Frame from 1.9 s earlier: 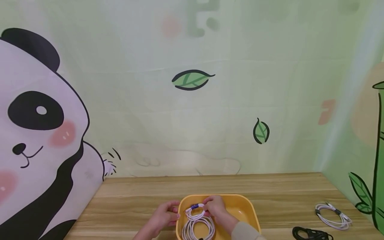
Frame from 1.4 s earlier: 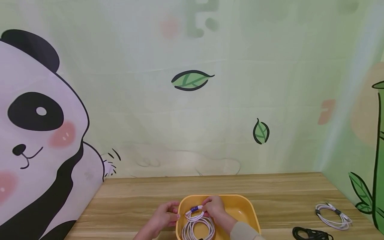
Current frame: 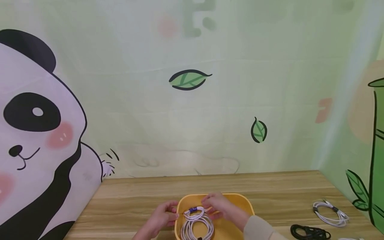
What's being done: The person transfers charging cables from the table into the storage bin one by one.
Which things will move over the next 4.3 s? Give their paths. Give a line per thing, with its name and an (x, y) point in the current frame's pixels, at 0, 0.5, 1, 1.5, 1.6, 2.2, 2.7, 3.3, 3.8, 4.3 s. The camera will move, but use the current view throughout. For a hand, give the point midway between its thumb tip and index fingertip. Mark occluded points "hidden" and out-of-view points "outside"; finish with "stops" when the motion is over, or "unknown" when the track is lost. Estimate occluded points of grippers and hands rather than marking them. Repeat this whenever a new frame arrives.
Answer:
right hand: (199, 198) (205, 197) (212, 197) (221, 194) (223, 193) (232, 189) (241, 187) (255, 189) (268, 194) (278, 197)

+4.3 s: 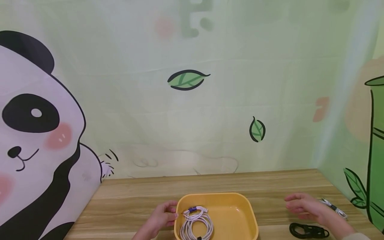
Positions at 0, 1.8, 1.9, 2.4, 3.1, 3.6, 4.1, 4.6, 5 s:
black coiled cable: (308, 231) (308, 231) (307, 231) (301, 228) (298, 227) (294, 221) (288, 215) (278, 224) (278, 224)

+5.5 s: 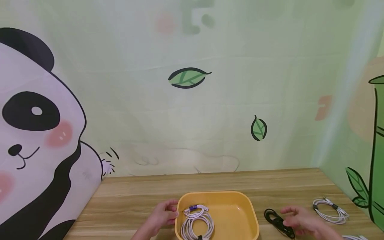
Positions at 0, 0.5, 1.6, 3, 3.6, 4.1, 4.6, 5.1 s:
black coiled cable: (279, 223) (279, 223) (279, 216) (268, 205) (257, 205) (246, 208) (236, 211) (230, 215)
right hand: (273, 209) (273, 212) (273, 207) (262, 196) (251, 195) (241, 197) (233, 201) (227, 204)

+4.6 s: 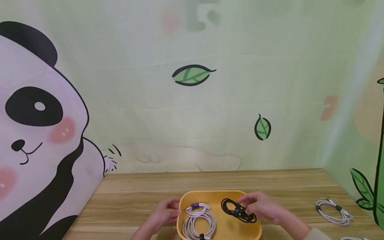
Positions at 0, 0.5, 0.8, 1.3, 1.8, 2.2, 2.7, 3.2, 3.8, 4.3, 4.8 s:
black coiled cable: (238, 211) (233, 215) (230, 218) (225, 224) (223, 230) (222, 233) stops
right hand: (235, 201) (230, 204) (227, 206) (223, 212) (221, 217) (222, 222) (222, 224) (221, 222) (226, 209) (231, 202) (237, 196)

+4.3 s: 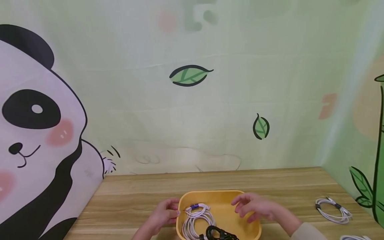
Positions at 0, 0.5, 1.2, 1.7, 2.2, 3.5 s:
right hand: (230, 202) (236, 196) (251, 191) (261, 191) (270, 193) (294, 194)

